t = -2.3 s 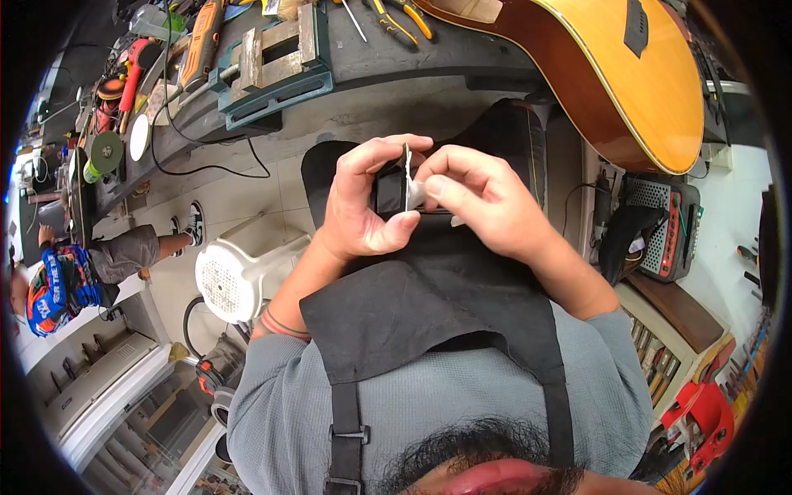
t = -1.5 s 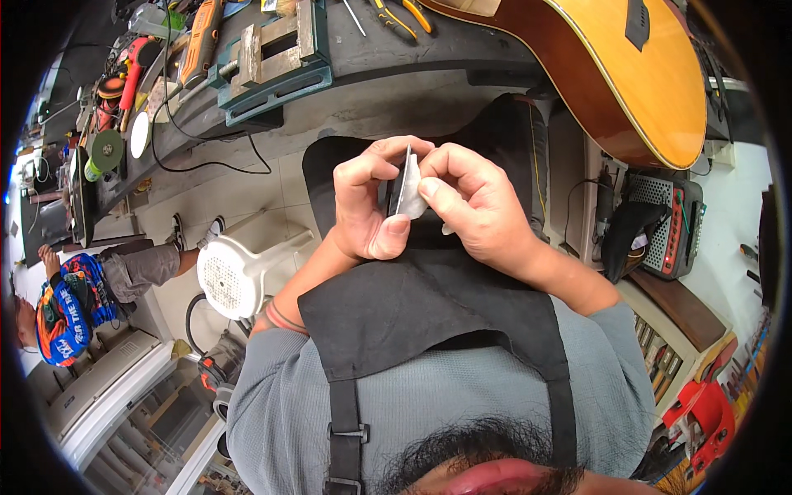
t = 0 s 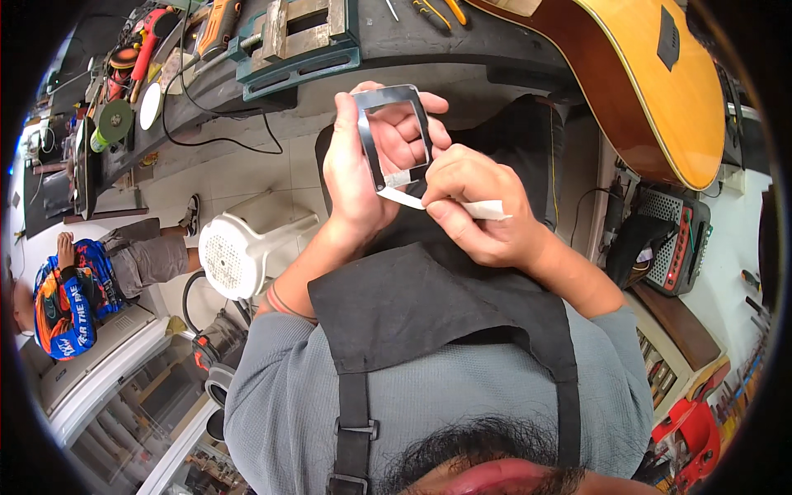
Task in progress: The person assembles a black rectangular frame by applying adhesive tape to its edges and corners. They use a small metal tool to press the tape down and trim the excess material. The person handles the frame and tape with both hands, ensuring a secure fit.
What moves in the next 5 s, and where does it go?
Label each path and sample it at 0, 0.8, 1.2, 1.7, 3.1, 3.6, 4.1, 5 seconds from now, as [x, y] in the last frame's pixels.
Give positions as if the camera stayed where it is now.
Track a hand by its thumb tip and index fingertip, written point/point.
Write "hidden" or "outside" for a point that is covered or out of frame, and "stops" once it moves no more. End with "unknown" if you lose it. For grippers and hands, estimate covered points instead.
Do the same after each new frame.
black rectangular frame: [395, 136] [402, 125] [404, 116] [422, 123] [460, 155] [441, 170] [426, 157] [412, 131]
white strip of tape: [468, 208] [471, 230] [527, 210] [497, 149] [509, 152] [512, 158] [533, 152] [496, 154]
left hand: [333, 93]/[395, 88] [327, 98]/[375, 90] [339, 95]/[384, 108] [390, 115]/[381, 105] [465, 227]/[449, 92] [397, 116]/[472, 129] [375, 98]/[455, 99] [345, 93]/[408, 58]
right hand: [436, 202]/[435, 198] [438, 214]/[443, 206] [473, 188]/[480, 172] [478, 130]/[474, 107] [470, 158]/[475, 168] [479, 170]/[476, 178] [519, 163]/[501, 151] [503, 162]/[501, 149]

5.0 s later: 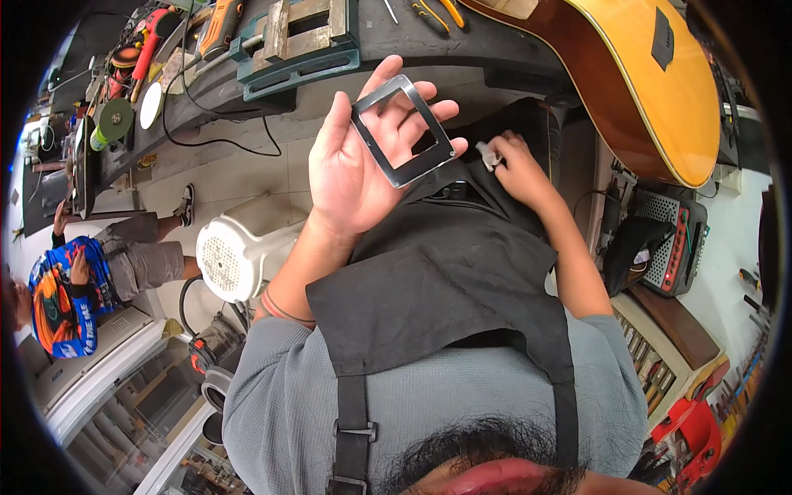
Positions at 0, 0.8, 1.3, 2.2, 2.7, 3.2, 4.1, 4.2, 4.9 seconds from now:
black rectangular frame: [403, 130] [402, 138] [386, 131] [411, 146] [418, 137] [430, 172] [443, 201] [423, 193] [463, 179]
left hand: [338, 92]/[401, 59] [335, 88]/[417, 59] [301, 85]/[412, 51] [347, 95]/[421, 93] [372, 94]/[427, 102] [374, 127]/[433, 128] [403, 198]/[428, 140] [345, 194]/[392, 112] [435, 155]/[441, 126]
right hand: [496, 164]/[494, 151] [499, 162]/[498, 152] [484, 155]/[478, 147] [453, 134]/[442, 113] [444, 126]/[443, 108] [457, 160]/[455, 147] [469, 191]/[481, 191] [484, 211]/[495, 213] [475, 181]/[471, 181]

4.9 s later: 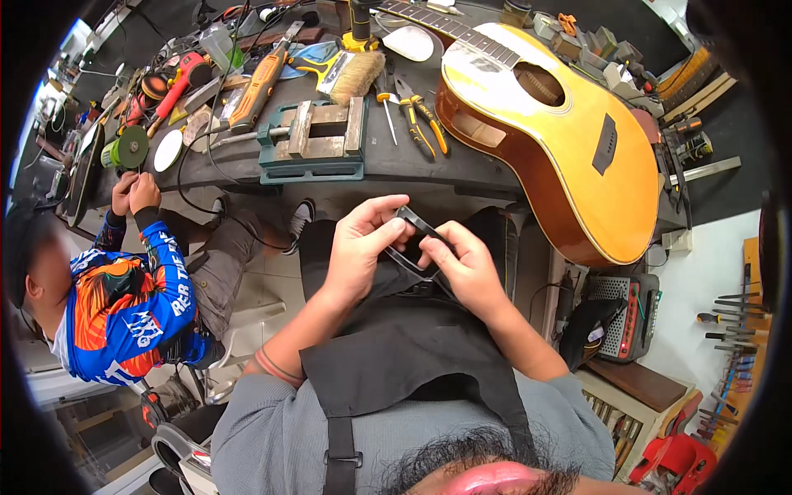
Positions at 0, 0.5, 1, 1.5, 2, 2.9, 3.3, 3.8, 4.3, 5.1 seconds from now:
black rectangular frame: [418, 243] [442, 250] [427, 238] [425, 234] [429, 237] [425, 248] [430, 238] [440, 236] [443, 251] [449, 264]
left hand: [400, 221]/[407, 202] [411, 237]/[421, 242] [393, 221]/[397, 224] [389, 216]/[392, 221] [392, 220]/[397, 223] [388, 222]/[395, 223] [392, 230]/[397, 229] [401, 246]/[410, 240] [425, 265]/[429, 253] [434, 263]/[440, 248]
right hand: [427, 244]/[425, 247] [463, 216]/[461, 224] [463, 213]/[454, 217] [459, 220]/[451, 216] [474, 214]/[464, 222] [467, 234]/[466, 238] [470, 226]/[470, 223] [478, 224]/[484, 223] [475, 230]/[485, 231] [461, 249]/[472, 232]

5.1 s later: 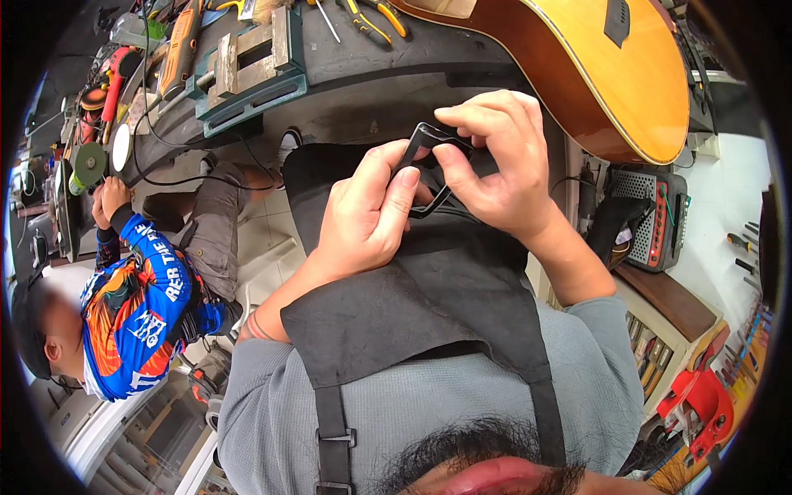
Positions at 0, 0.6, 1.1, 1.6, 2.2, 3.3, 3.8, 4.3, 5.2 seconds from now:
black rectangular frame: [429, 170] [406, 193] [386, 181] [362, 161] [318, 135] [242, 140] [266, 140] [309, 143] [329, 150]
clear plastic film: hidden [399, 153] [381, 171] [370, 222] [367, 227] [326, 258] hidden hidden hidden
left hand: [409, 171]/[416, 150] [371, 140]/[424, 140] [338, 132]/[387, 119] [307, 120]/[355, 100] [264, 105]/[306, 72] [185, 165]/[210, 95] [201, 125]/[233, 80] [230, 126]/[280, 72] [261, 117]/[312, 79]
right hand: [442, 148]/[449, 124] [416, 158]/[414, 142] [409, 175]/[407, 165] [388, 238]/[391, 227] [403, 322]/[394, 312] [344, 259]/[364, 253] [424, 98]/[427, 86] [367, 167]/[356, 163] [383, 170]/[373, 183]

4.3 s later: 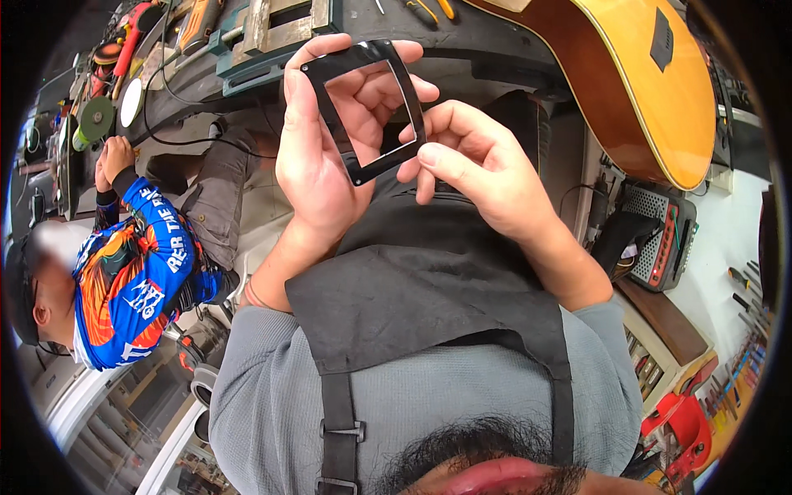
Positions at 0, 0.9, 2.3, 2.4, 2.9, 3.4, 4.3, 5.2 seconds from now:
black rectangular frame: [365, 111] [386, 122] [386, 148] [408, 160] [403, 207] [374, 173] [321, 175] [400, 196]
left hand: [277, 78]/[344, 29] [309, 75]/[376, 44] [307, 90]/[397, 55] [316, 106]/[413, 77] [324, 188]/[409, 134] [312, 148]/[373, 119] [271, 144]/[321, 119] [354, 154]/[422, 140]
right hand: [423, 147]/[408, 141] [445, 154]/[427, 165] [480, 383]/[451, 413] [488, 426]/[467, 448] [473, 210]/[490, 139] [425, 155]/[415, 126] [463, 440]/[456, 437] [444, 411]/[440, 402]

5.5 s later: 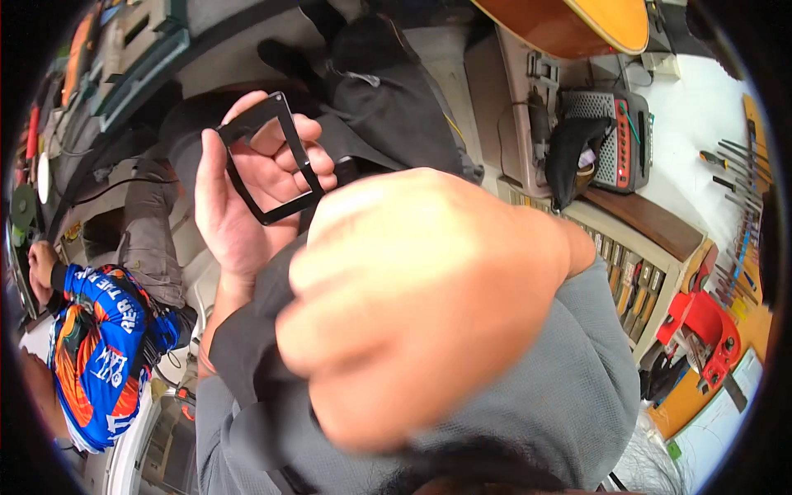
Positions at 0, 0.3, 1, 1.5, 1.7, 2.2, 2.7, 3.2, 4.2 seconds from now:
black rectangular frame: [269, 158] [231, 168] [186, 164] [200, 173] [209, 176] [204, 181] [197, 180] [201, 172] [236, 162]
left hand: [203, 136]/[272, 89] [163, 162]/[210, 109] [137, 158]/[169, 108] [156, 163]/[191, 121] [165, 161]/[201, 122] [164, 164]/[198, 130] [161, 164]/[195, 130] [164, 155]/[202, 122] [200, 140]/[215, 123]
right hand: [375, 361]/[348, 362] [558, 135]/[574, 153] outside outside outside outside outside outside [245, 28]/[268, 42]

